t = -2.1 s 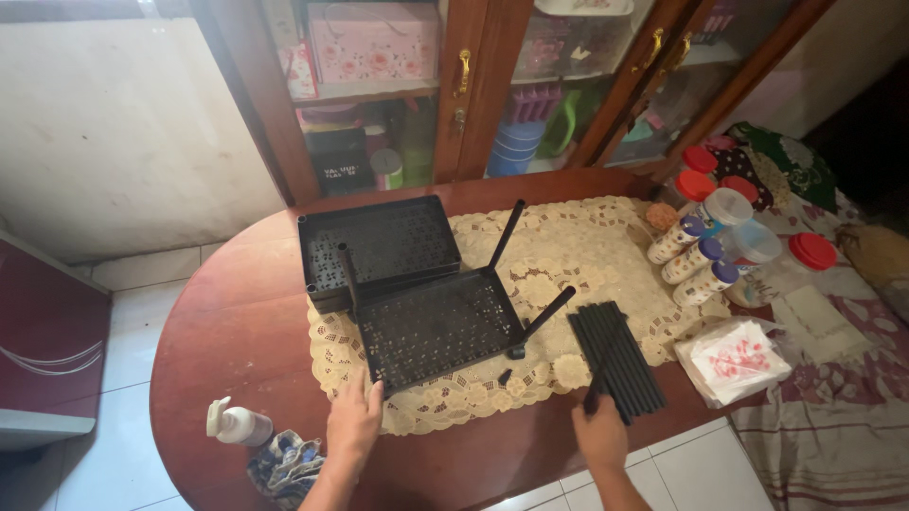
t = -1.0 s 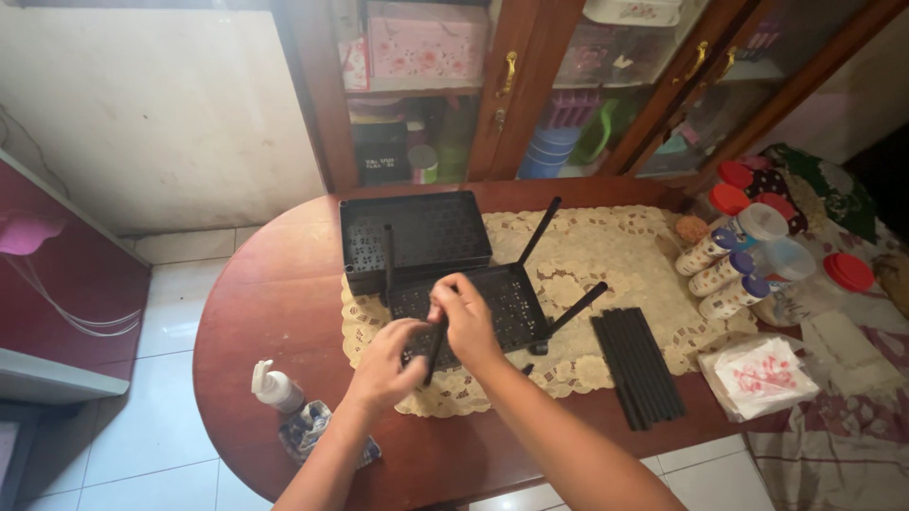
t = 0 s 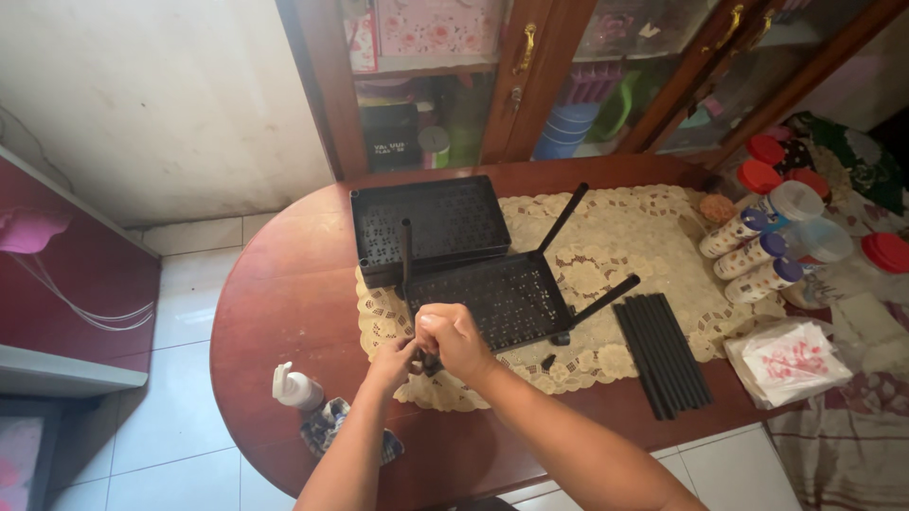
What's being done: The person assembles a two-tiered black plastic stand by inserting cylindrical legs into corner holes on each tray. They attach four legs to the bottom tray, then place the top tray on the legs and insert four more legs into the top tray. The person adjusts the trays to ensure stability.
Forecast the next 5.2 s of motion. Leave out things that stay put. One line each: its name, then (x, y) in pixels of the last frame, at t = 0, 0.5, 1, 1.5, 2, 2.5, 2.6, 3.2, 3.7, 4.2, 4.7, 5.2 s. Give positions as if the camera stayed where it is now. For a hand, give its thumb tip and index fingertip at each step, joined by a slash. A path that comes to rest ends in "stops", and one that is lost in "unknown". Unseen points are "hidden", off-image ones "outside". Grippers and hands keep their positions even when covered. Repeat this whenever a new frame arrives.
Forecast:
right hand: (429, 319)/(437, 344) (410, 343)/(420, 359) (413, 341)/(423, 357) (399, 331)/(401, 352) (420, 309)/(422, 337) (392, 340)/(402, 359) (391, 337)/(394, 359) (415, 304)/(419, 334) (399, 331)/(406, 352) (418, 308)/(420, 339) (404, 334)/(411, 347) (408, 307)/(418, 339)

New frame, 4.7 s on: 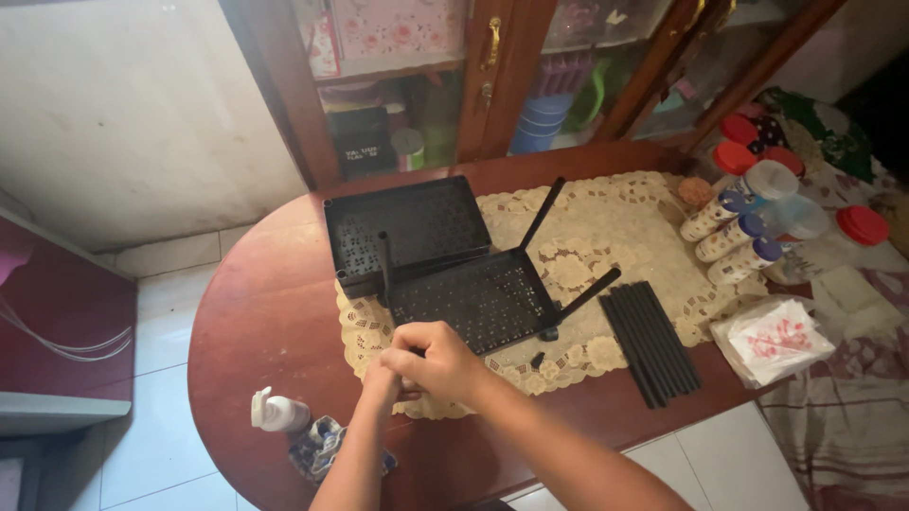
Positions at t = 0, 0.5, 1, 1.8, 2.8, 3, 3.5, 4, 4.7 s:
black perforated tray with legs and casters: (473, 304) (469, 304) (469, 302) (472, 308) (449, 332) (435, 337) (432, 348) (435, 337) (432, 336)
black cylindrical leg: hidden hidden hidden (417, 358) (373, 362) (351, 376) (337, 394) (347, 383) (346, 385)
left hand: (407, 351)/(416, 354) (402, 345)/(411, 353) (409, 341)/(414, 344) (436, 360)/(416, 349) (390, 365)/(384, 365) (368, 373)/(364, 372) (356, 386)/(353, 385) (364, 378)/(362, 376) (359, 380)/(353, 375)
right hand: (388, 355)/(396, 367) (390, 326)/(403, 358) (387, 323)/(407, 349) (576, 321)/(595, 301) (559, 330)/(555, 326) (544, 343)/(540, 337) (532, 361)/(531, 355) (535, 350)/(535, 344) (540, 255)/(537, 257)

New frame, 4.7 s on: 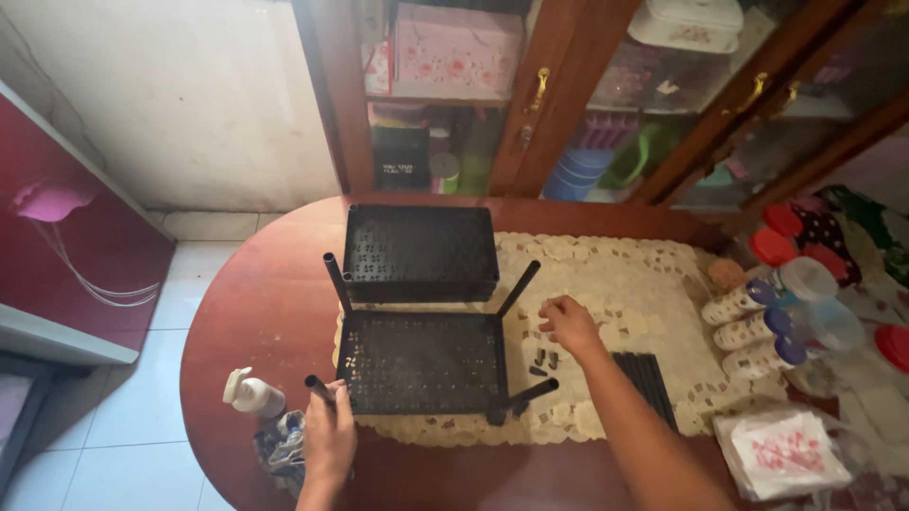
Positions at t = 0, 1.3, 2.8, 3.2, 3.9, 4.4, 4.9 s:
black perforated shelf tray: (422, 246) (421, 246) (417, 296) (423, 307) (434, 322) stops
left hand: (340, 391)/(337, 385) (389, 440)/(385, 439) (279, 276)/(320, 277) (286, 285)/(328, 287) (301, 296)/(335, 301) (308, 299)/(340, 307) (307, 303)/(340, 312)
right hand: (548, 307)/(545, 308) (493, 267)/(496, 279) (557, 328)/(551, 347) (563, 344)/(555, 355) (594, 372)/(564, 382) (583, 373)/(550, 375) (578, 373)/(551, 376)

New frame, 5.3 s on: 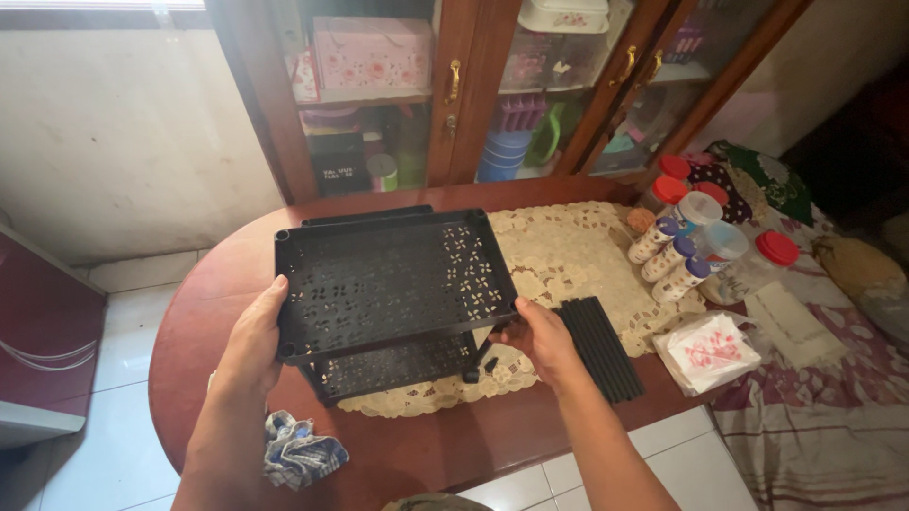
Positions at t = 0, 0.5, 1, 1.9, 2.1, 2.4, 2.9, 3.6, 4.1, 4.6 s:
left hand: (278, 283)/(308, 284) (282, 292)/(309, 289) (281, 316)/(317, 309) (288, 331)/(319, 341) (288, 331)/(321, 341) (291, 332)/(318, 350) (288, 333)/(306, 332) (290, 334)/(304, 323) (255, 364)/(274, 341) (317, 374)/(303, 380)
right hand: (523, 300)/(502, 310) (523, 302)/(503, 311) (524, 299)/(507, 307) (523, 298)/(501, 310) (523, 297)/(498, 308) (521, 299)/(494, 307) (519, 300)/(495, 316) (518, 300)/(493, 314) (535, 290)/(503, 308) (485, 244)/(474, 234)

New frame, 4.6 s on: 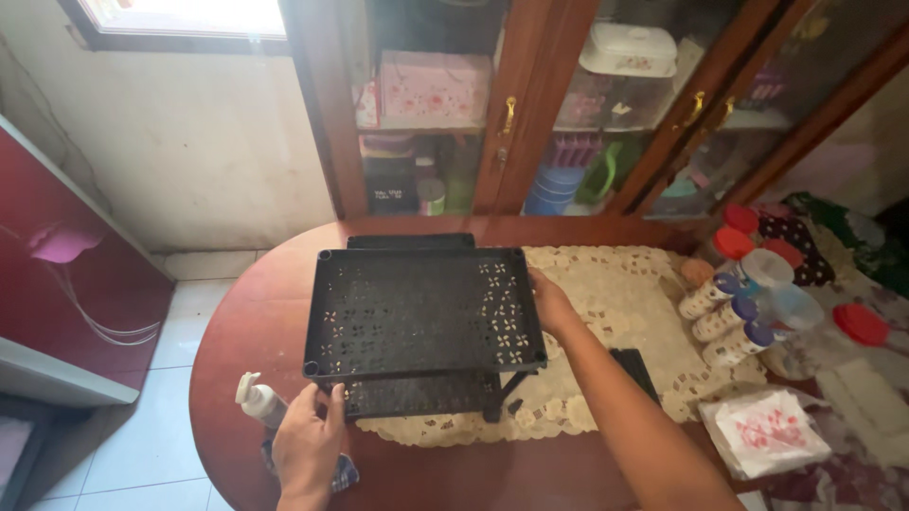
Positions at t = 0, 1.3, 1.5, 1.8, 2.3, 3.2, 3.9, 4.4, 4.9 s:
black perforated tray with legs and casters: (420, 390) (437, 396) (437, 395) (431, 396) hidden hidden hidden (445, 393) (422, 379)
black cylindrical leg: (328, 393) hidden hidden hidden hidden hidden hidden (371, 416) (342, 387)
black perforated shelf tray: (425, 309) (490, 348) (498, 357) (495, 362) (480, 361) (481, 360) (471, 339) (450, 305) (439, 299)
left hand: (338, 390)/(325, 393) (390, 314)/(387, 310) (406, 307)/(402, 298) (429, 287)/(428, 279) (432, 285)/(430, 274) (414, 477)/(412, 444) (381, 423)/(375, 411) (346, 318)/(343, 313) (351, 286)/(351, 278)
right hand: (520, 282)/(511, 270) (599, 414)/(603, 398) (598, 440)/(599, 424) (565, 477)/(565, 452) (525, 494)/(523, 469) (518, 300)/(525, 275) (546, 297)/(553, 276) (553, 324)/(556, 316) (530, 354)/(534, 347)

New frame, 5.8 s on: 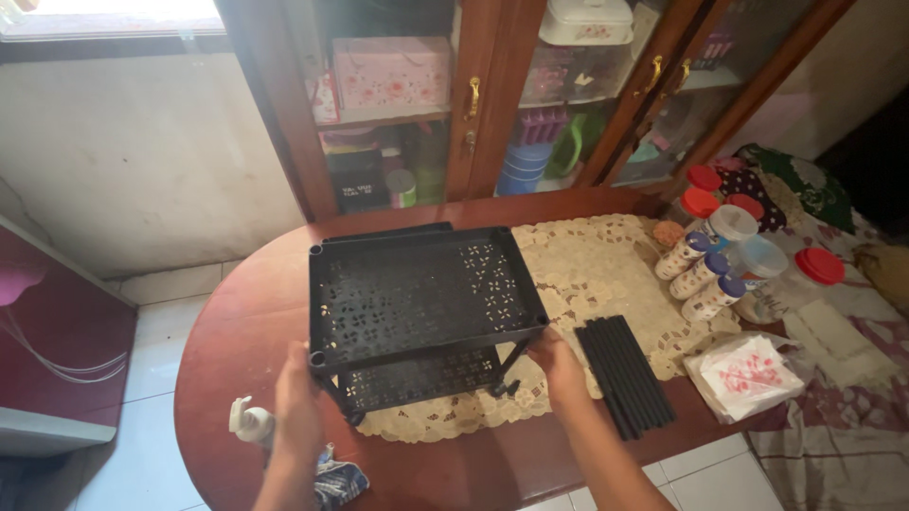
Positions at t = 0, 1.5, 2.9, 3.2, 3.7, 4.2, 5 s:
left hand: (293, 350)/(328, 341) (328, 357)/(316, 329) (321, 358)/(337, 346) (320, 359)/(333, 343) (321, 357)/(343, 347) (318, 356)/(339, 344) (321, 354)/(344, 361)
right hand: (547, 335)/(527, 323) (556, 311)/(523, 314) stops

